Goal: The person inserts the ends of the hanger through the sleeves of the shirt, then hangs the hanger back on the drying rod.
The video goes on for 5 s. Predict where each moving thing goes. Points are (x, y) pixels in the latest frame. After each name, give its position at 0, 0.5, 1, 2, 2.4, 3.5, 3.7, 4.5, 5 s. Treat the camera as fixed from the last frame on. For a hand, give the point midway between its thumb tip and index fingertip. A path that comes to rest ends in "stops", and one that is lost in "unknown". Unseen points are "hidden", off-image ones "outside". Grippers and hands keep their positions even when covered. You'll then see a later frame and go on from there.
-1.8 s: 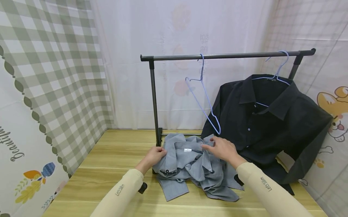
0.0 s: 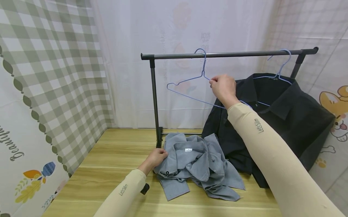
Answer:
blue wire hanger: (203, 76) (207, 74) (213, 72) (206, 105) (211, 122) (219, 140) (213, 142) (204, 137) (201, 129)
left hand: (170, 156) (170, 156) (170, 156) (170, 150) (171, 151) (176, 151) (176, 148) (180, 142) (184, 137)
right hand: (215, 80) (218, 80) (224, 79) (219, 112) (226, 128) (235, 147) (229, 149) (216, 143) (215, 134)

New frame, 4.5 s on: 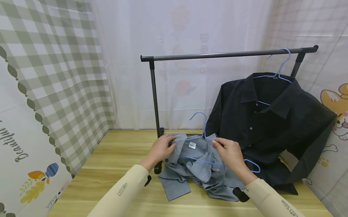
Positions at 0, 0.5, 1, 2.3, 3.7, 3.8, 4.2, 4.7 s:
blue wire hanger: (204, 137) (201, 129) (204, 120) (200, 115) (213, 114) (213, 115) (204, 123) (194, 121)
gray button-up shirt: (198, 165) (197, 163) (193, 158) (193, 156) (192, 156) (192, 157) (193, 160) (191, 157)
left hand: (180, 142) (184, 137) (194, 125) (205, 134) (166, 119) (171, 122) (184, 134) (188, 131)
right hand: (216, 143) (215, 134) (216, 127) (212, 123) (225, 121) (224, 121) (217, 127) (206, 124)

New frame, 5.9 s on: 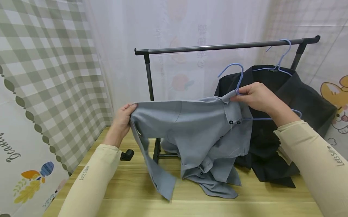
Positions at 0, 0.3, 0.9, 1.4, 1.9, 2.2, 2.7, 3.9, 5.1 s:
blue wire hanger: (238, 92) (231, 93) (213, 97) (214, 98) (214, 101) (213, 100) (213, 100) (207, 105) (216, 101)
gray button-up shirt: (202, 136) (198, 135) (193, 142) (193, 143) (192, 145) (191, 144) (192, 145) (190, 149) (191, 146)
left hand: (141, 107) (139, 109) (168, 119) (156, 125) (162, 132) (158, 130) (159, 123) (162, 120) (157, 114)
right hand: (236, 100) (229, 101) (214, 104) (214, 102) (215, 105) (213, 104) (214, 104) (209, 108) (216, 106)

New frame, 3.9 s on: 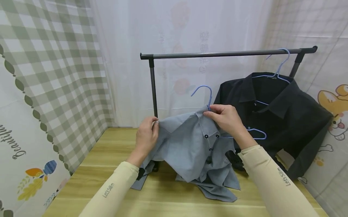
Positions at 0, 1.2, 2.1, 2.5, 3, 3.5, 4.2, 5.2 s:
blue wire hanger: (209, 108) (217, 105) (184, 108) (175, 109) (168, 111) (171, 112) (177, 108) (183, 111)
gray button-up shirt: (191, 151) (192, 148) (185, 153) (185, 154) (183, 153) (182, 152) (184, 153) (185, 152)
left hand: (164, 122) (160, 116) (179, 117) (172, 119) (165, 118) (165, 116) (174, 116) (179, 117)
right hand: (210, 111) (218, 109) (211, 125) (220, 143) (230, 129) (234, 122) (180, 144) (195, 120)

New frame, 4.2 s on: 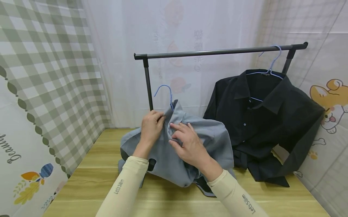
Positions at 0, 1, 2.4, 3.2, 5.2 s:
blue wire hanger: (172, 107) (178, 110) (157, 105) (140, 90) (159, 90)
gray button-up shirt: (179, 152) (181, 150) (174, 148) (170, 137) (181, 137)
left hand: (169, 116) (174, 116) (157, 114) (142, 98) (159, 97)
right hand: (175, 142) (190, 118) (199, 120) (215, 112) (200, 101)

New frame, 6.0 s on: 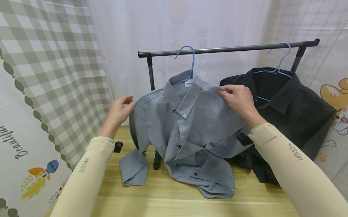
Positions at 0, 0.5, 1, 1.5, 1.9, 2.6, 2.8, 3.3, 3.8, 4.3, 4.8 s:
blue wire hanger: (191, 77) (177, 83) (177, 87) (204, 65) (209, 59) (217, 61) (218, 62) (209, 65) (197, 60) (190, 67) (180, 76)
gray button-up shirt: (188, 130) (185, 133) (186, 136) (197, 122) (203, 117) (209, 120) (211, 121) (206, 125) (198, 122) (195, 126) (191, 131)
left hand: (138, 99) (149, 99) (149, 103) (151, 116) (186, 148) (174, 159) (160, 132) (158, 110) (160, 113) stops
right hand: (222, 91) (214, 96) (221, 106) (252, 90) (257, 86) (263, 89) (263, 90) (255, 90) (242, 82) (229, 87) (223, 96)

